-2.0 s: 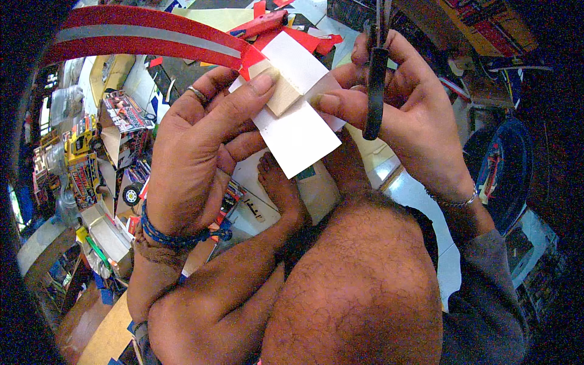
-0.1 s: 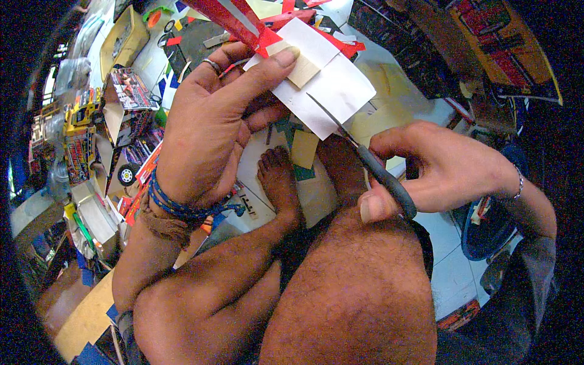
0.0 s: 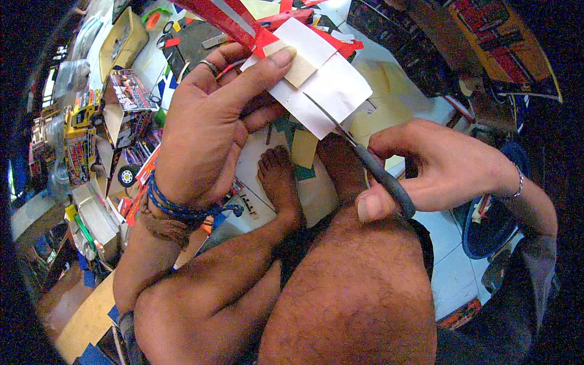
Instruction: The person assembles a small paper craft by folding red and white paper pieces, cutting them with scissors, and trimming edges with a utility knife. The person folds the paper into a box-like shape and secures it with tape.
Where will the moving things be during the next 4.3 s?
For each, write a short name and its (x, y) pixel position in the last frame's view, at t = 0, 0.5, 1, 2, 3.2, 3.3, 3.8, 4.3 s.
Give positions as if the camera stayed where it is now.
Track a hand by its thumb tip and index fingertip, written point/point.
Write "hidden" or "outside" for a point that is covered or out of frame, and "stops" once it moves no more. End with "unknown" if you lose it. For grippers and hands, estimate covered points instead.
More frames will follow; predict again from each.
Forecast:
left hand: (279, 53)/(267, 49) (275, 54)/(261, 50) (273, 57)/(258, 50) (272, 59)/(256, 52) (275, 59)/(261, 52) (276, 60)/(261, 52) (278, 63)/(267, 55) (277, 65)/(268, 54)
right hand: (361, 215)/(392, 186) (358, 216)/(389, 186) (356, 210)/(386, 183) (356, 206)/(392, 192) stops

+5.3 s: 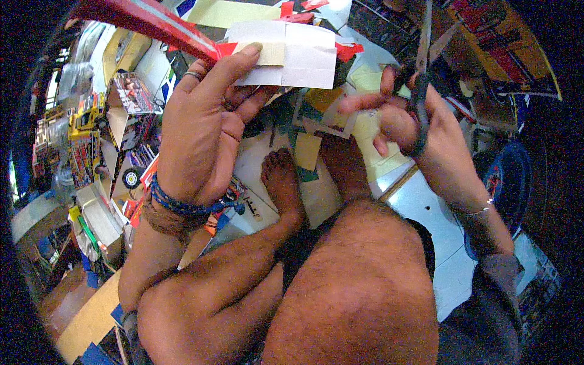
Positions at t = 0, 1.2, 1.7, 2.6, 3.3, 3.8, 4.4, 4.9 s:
red craft frame with white stripe and paper flaps: (205, 47) (181, 87) (179, 84) (176, 92) (150, 93) (115, 105) (133, 98) (168, 106)
scissors with black and red handles: (422, 78) (372, 48) (365, 53) (373, 53) (351, 64) (266, 108) (317, 102) (422, 66)
left hand: (251, 50)/(250, 49) (240, 56)/(259, 48) (239, 58)/(262, 50) (252, 64)/(262, 58) (198, 68)/(217, 57) (143, 68)/(165, 47) (175, 66)/(203, 48) (247, 80)/(244, 61)
right hand: (368, 115)/(372, 86) (316, 75)/(318, 67) (322, 78)/(302, 77) (326, 77)/(312, 69) (326, 79)/(351, 58) (282, 98)/(271, 89) (305, 129)/(314, 79) (375, 113)/(365, 77)

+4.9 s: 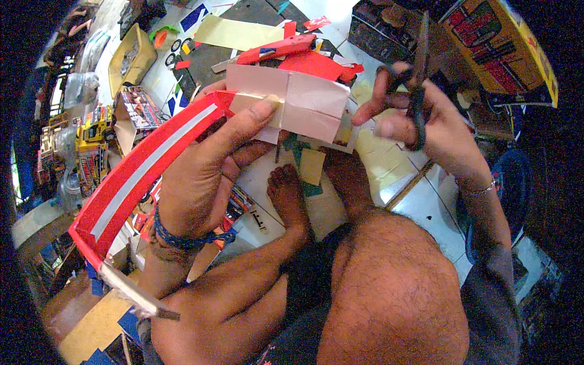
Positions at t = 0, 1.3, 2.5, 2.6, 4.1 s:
red craft frame with white stripe and paper flaps: (182, 130) (179, 116) (191, 136) (188, 136) (144, 92)
scissors with black and red handles: (417, 87) hidden hidden hidden (186, 80)
red utility knife: (272, 51) (272, 51) (272, 51) (272, 51) (264, 41)
left hand: (257, 108)/(252, 86) (209, 109)/(222, 94) (231, 124)/(233, 115) (227, 124)/(230, 114) (191, 105)/(208, 96)
right hand: (373, 136)/(365, 99) (241, 96)/(248, 92) (268, 125)/(256, 107) (261, 124)/(253, 108) (273, 51)/(280, 34)

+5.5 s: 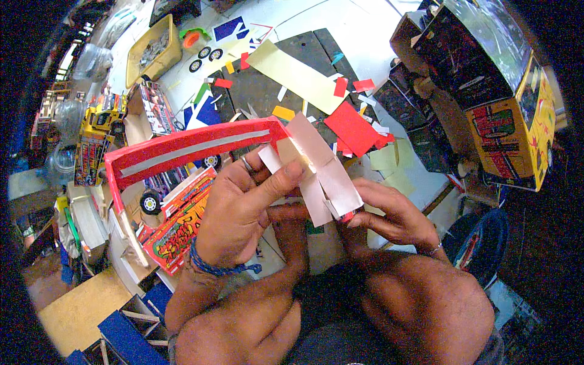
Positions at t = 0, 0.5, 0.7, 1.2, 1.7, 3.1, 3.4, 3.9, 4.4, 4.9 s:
red craft frame with white stripe and paper flaps: (214, 140) (217, 153) (218, 153) (221, 157) (220, 156) (221, 162) (221, 162) (211, 158) (223, 156) (207, 160)
red utility knife: (347, 215) (327, 205) (326, 206) (327, 209) (326, 211) (332, 212) (332, 212) (371, 197) (378, 136) (405, 139)
small white backing paper scrap: hidden hidden hidden hidden hidden hidden hidden hidden (334, 175) (362, 162)
left hand: (295, 166)/(299, 150) (304, 179)/(306, 159) (306, 182)/(306, 161) (306, 184)/(309, 162) (305, 185)/(308, 161) (312, 189)/(315, 167) (312, 188)/(313, 166) (294, 167)/(296, 151) (301, 169)/(298, 151) (283, 167)/(280, 150)
right hand: (351, 225)/(333, 196) (352, 215)/(336, 177) (352, 216)/(336, 178) (351, 217)/(336, 179) (352, 217)/(337, 178) (352, 216)/(337, 178) (353, 214)/(338, 178) (370, 220)/(350, 189) (342, 176)/(340, 163) (372, 157)/(372, 153)

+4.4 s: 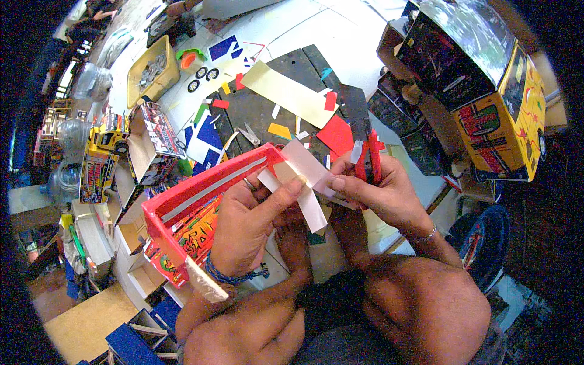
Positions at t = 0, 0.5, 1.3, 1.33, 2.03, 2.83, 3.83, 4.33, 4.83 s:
red craft frame with white stripe and paper flaps: (224, 173) (209, 177) (208, 183) (210, 184) (283, 159) (328, 149) (340, 127) (335, 150) (338, 144)
red utility knife: (366, 146) (394, 146) (382, 125) (382, 125) (351, 208) (317, 174) stops
small white backing paper scrap: (327, 185) (353, 171) hidden hidden hidden hidden hidden hidden hidden
left hand: (294, 182)/(292, 165) (278, 181)/(276, 166) (277, 185)/(274, 167) (278, 185)/(276, 167) (293, 180)/(279, 161) (303, 190)/(298, 170) (290, 186)/(292, 169) (310, 200)/(298, 168) (305, 193)/(299, 173)
right hand: (333, 186)/(332, 174) (362, 166)/(362, 163) (373, 131)/(371, 132) (374, 132)/(372, 133) (337, 215)/(321, 195) (333, 188)/(320, 166) (322, 186)/(318, 169) (324, 192)/(318, 169) (327, 188)/(325, 166)

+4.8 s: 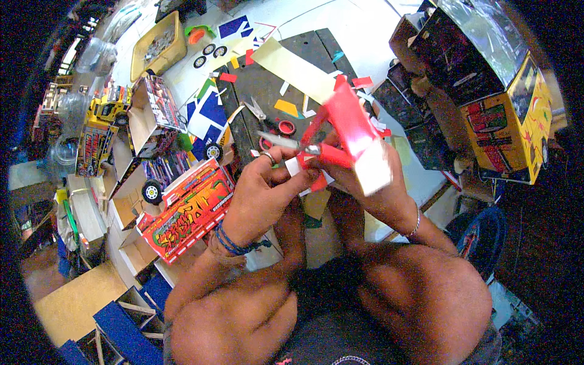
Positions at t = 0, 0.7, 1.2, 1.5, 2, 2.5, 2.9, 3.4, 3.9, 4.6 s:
red craft frame with white stripe and paper flaps: (347, 123) (234, 133) (302, 216) (291, 212) (283, 208) (265, 141) (297, 117) (300, 139) (297, 132) (316, 133)
red utility knife: (324, 151) (358, 136) (361, 140) (365, 144) (342, 171) (338, 186) (373, 176) (367, 147) (346, 224) (364, 208)
left hand: (309, 170)/(304, 150) (286, 142)/(287, 139) (308, 167)/(299, 152) (306, 164)/(296, 142) (301, 168)/(293, 140) (306, 169)/(296, 144) (317, 205)/(315, 158) (298, 154)/(302, 147) (297, 146)/(301, 138) (297, 143)/(298, 136)
right hand: (331, 168)/(332, 144) (317, 167)/(319, 144) (326, 163)/(321, 151) (328, 163)/(320, 148) (325, 183)/(319, 153) (343, 183)/(323, 163) (352, 185)/(337, 169) (333, 165)/(331, 143) (346, 182)/(333, 163) (350, 179)/(347, 147)

